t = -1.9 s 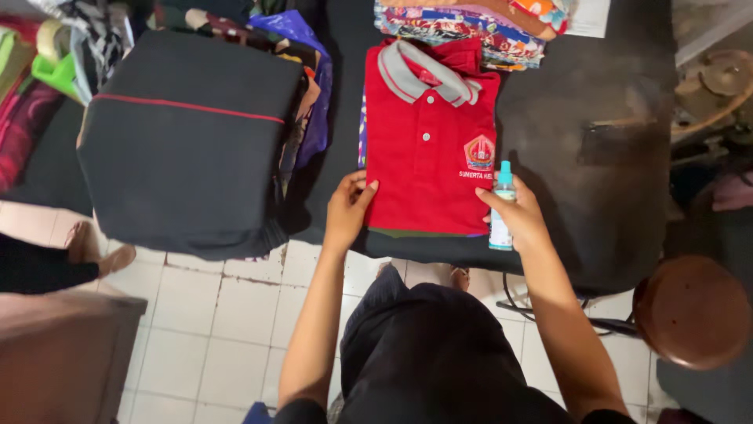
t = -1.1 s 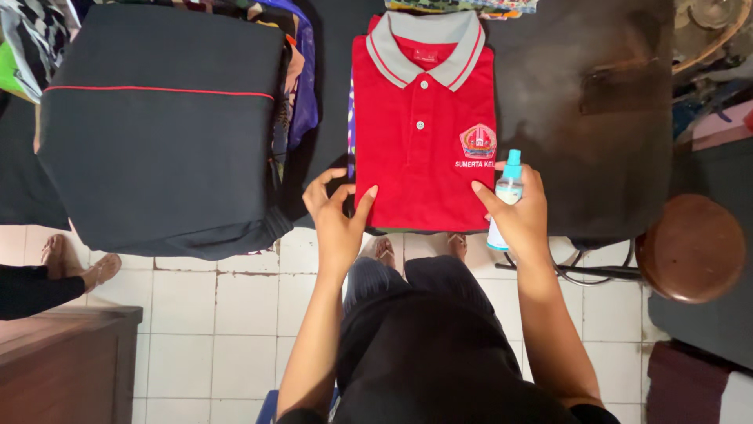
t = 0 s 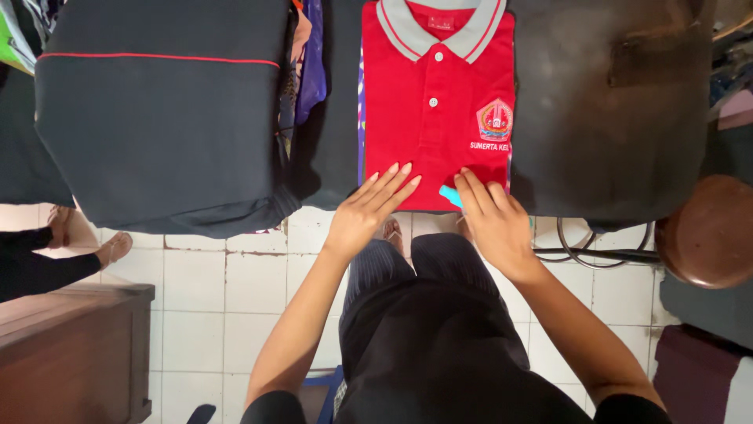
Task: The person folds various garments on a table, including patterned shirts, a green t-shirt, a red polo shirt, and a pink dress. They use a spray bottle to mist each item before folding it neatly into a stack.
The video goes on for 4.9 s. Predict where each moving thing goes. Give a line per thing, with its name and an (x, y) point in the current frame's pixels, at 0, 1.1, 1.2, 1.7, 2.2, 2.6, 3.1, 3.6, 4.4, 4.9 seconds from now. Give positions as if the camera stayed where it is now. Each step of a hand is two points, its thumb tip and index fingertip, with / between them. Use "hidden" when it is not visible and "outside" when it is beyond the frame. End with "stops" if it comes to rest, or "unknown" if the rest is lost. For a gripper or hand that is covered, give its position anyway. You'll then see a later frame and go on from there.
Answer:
small spray bottle with teal cap: (456, 199) (528, 91) (554, 67) (593, 60) stops
black garment with red stripe: (162, 108) (162, 108) (162, 108) (162, 108) (162, 108) (162, 108) (148, 103) (160, 86) (171, 81) (161, 81)
left hand: (387, 206)/(416, 174) (449, 76)/(432, 35) (453, 81)/(437, 40) (447, 111)/(427, 75) (332, 166)/(325, 144) (166, 192)/(131, 178) (142, 157)/(140, 137) (128, 108)/(132, 106) (106, 129)/(113, 126) (102, 130)/(113, 124)
right hand: (467, 217)/(460, 175) (503, 68)/(517, 51) (526, 51)/(556, 25) (469, 127)/(493, 84) (409, 158)/(391, 128) (286, 210)/(279, 179) (206, 225)/(196, 153) (232, 180)/(221, 141) (303, 185)/(332, 182) (347, 178)/(294, 172)

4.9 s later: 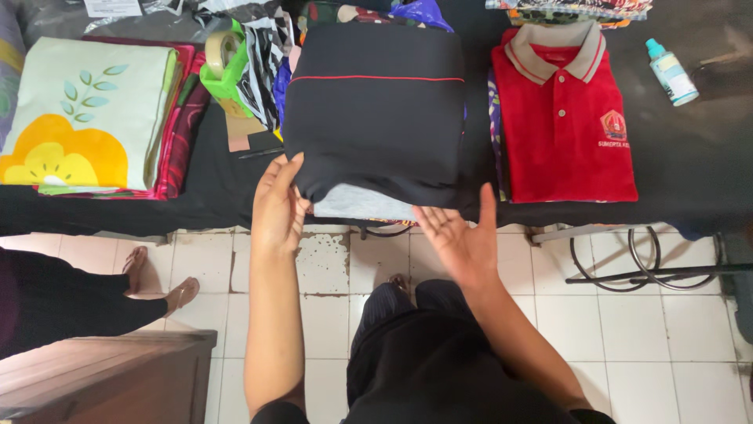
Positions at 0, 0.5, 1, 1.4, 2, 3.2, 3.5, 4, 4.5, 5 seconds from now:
small spray bottle with teal cap: (672, 74) (672, 74) (672, 74) (672, 74) (672, 74) (672, 74) (672, 74) (667, 76) (659, 100) (654, 151)
black garment with red stripe: (375, 112) (378, 122) (384, 110) (537, 51) (548, 108) (556, 120) stops
left hand: (298, 159)/(302, 155) (308, 168)/(305, 164) (331, 146)/(319, 110) (463, 49)/(459, 23) (501, 146)/(485, 125) (572, 203)/(575, 143) (591, 186)/(576, 142) (612, 96)/(588, 57) (566, 78)/(524, 48) (541, 74)/(514, 50)
right hand: (487, 189)/(426, 191) (479, 133)/(447, 137) (458, 171)/(457, 132) (616, 54)/(612, 29) (611, 144)/(599, 125) (585, 205)/(574, 168) (601, 216)/(592, 178) (658, 90)/(683, 65) (683, 97)/(669, 72) (677, 114)/(628, 101)

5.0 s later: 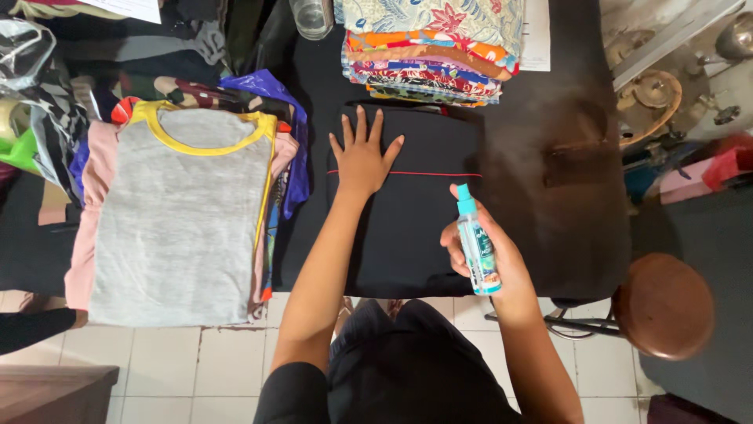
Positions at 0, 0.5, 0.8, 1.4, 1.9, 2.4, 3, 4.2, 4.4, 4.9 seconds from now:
small spray bottle with teal cap: (476, 243) (412, 259) (415, 274) (425, 192) (431, 135) (474, 196) (491, 237) (296, 314) (346, 294) (522, 226)
gray t-shirt with yellow trim: (182, 214) (182, 214) (182, 214) (182, 214) (182, 214) (182, 214) (182, 214) (210, 202) (247, 205) (401, 201)
left hand: (401, 141)/(378, 112) (412, 229)/(405, 198) (382, 234)/(373, 206) (310, 235)/(313, 217) (332, 241)/(335, 224) (390, 241)/(393, 221) (381, 250)/(380, 226) (162, 316)/(156, 309) (187, 306)/(168, 286) (298, 157)/(292, 105)
right hand: (486, 214)/(454, 190) (410, 250)/(424, 199) (399, 258)/(419, 210) (404, 231)/(393, 206) (427, 149)/(410, 120) (471, 200)/(467, 175) (473, 237)/(489, 208) (276, 293)/(283, 287) (334, 273)/(334, 259) (526, 189)/(522, 170)

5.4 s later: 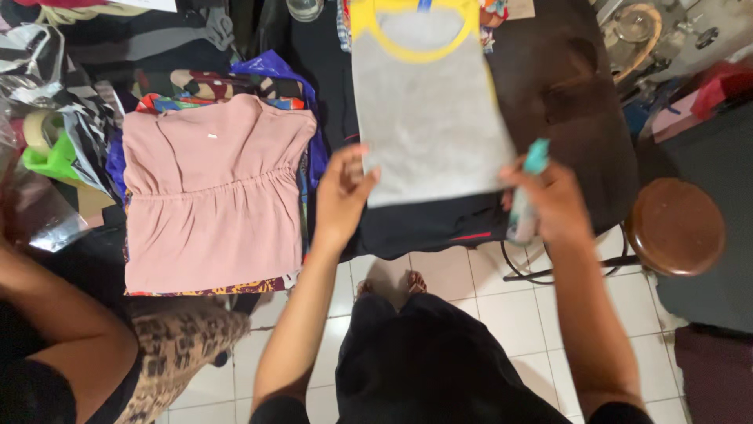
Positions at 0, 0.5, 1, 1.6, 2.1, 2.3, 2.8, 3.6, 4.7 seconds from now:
small spray bottle with teal cap: (527, 194) (517, 240) (535, 233) (524, 216) (494, 225) (463, 209) (471, 207) (483, 205) (273, 226)
gray t-shirt with yellow trim: (426, 104) (429, 145) (423, 139) stops
left hand: (379, 174)/(368, 153) (389, 218)/(382, 204) (469, 202)/(468, 164) (476, 244)/(476, 179) (398, 214)/(377, 183) (401, 217)/(381, 183) (396, 212)/(376, 177) (395, 211)/(380, 182) (201, 276)/(188, 254)
right hand: (507, 175)/(511, 170) (495, 220)/(499, 220) (530, 209)/(521, 201) (506, 207)/(532, 159) (481, 203)/(482, 168) (451, 209)/(445, 176) (430, 151)/(409, 125) (475, 203)/(459, 179) (276, 232)/(250, 210)

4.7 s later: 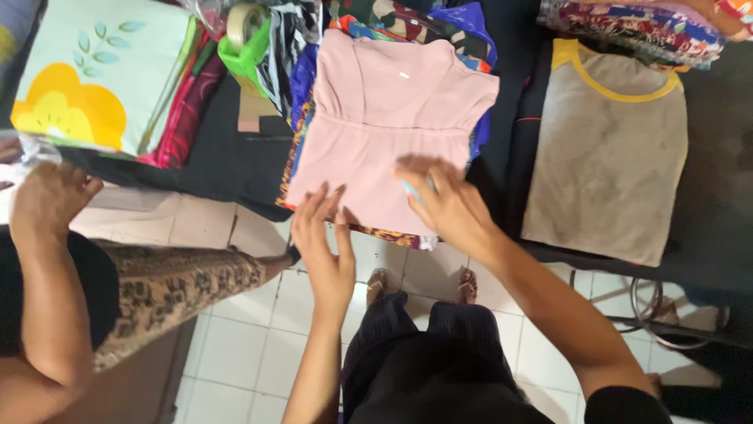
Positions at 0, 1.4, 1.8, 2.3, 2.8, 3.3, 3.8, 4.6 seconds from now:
small spray bottle with teal cap: (415, 190) (474, 145) (462, 187) (457, 214) (465, 232) (504, 220) outside (686, 261)
pink dress: (388, 134) (388, 134) (388, 134) (401, 119) (401, 120) (417, 130) (614, 113) (604, 158)
left hand: (344, 218)/(339, 193) (329, 182)/(319, 168) (330, 185)/(319, 170) (339, 169)/(312, 151) (335, 174)/(317, 158) (354, 160)/(344, 136) (514, 68)/(491, 28) (520, 202)/(495, 172)
right hand: (413, 196)/(402, 167) (463, 149)/(475, 116) (450, 183)/(464, 156) (423, 221)/(481, 182) (476, 204)/(461, 203) (492, 199)/(497, 193) outside (667, 240)/(673, 234)

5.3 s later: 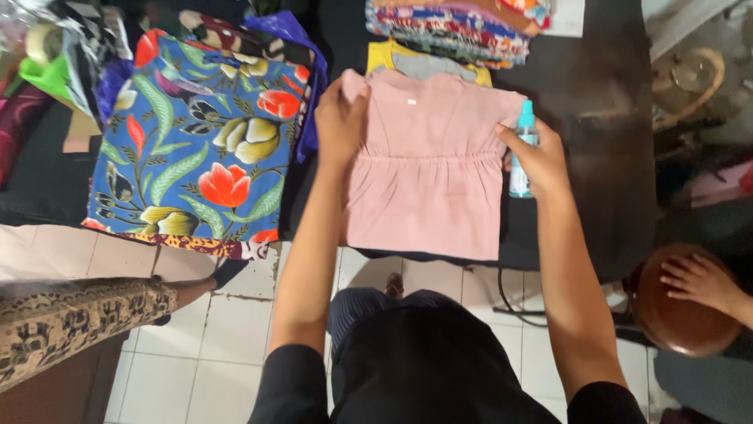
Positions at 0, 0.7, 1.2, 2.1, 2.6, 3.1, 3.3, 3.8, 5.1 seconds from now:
small spray bottle with teal cap: (524, 151) (483, 130) (522, 141) (474, 216) (337, 226) (282, 172) (263, 153) (219, 109) (272, 220)
pink dress: (428, 165) (433, 147) stops
left hand: (361, 97)/(348, 85) (430, 111)/(399, 76) (424, 129)/(404, 88) (389, 150)/(377, 117) (255, 201)/(256, 173) (123, 173)/(134, 141) (114, 173)/(121, 139) (125, 175)/(134, 145) (176, 214)/(176, 182)
right hand: (503, 132)/(511, 129) (472, 123)/(486, 108) (495, 137)/(511, 121) (453, 200)/(469, 173) (342, 190)/(324, 156) (228, 203)/(210, 173) (221, 178)/(184, 146) (223, 119)/(203, 86) (265, 226)/(261, 200)

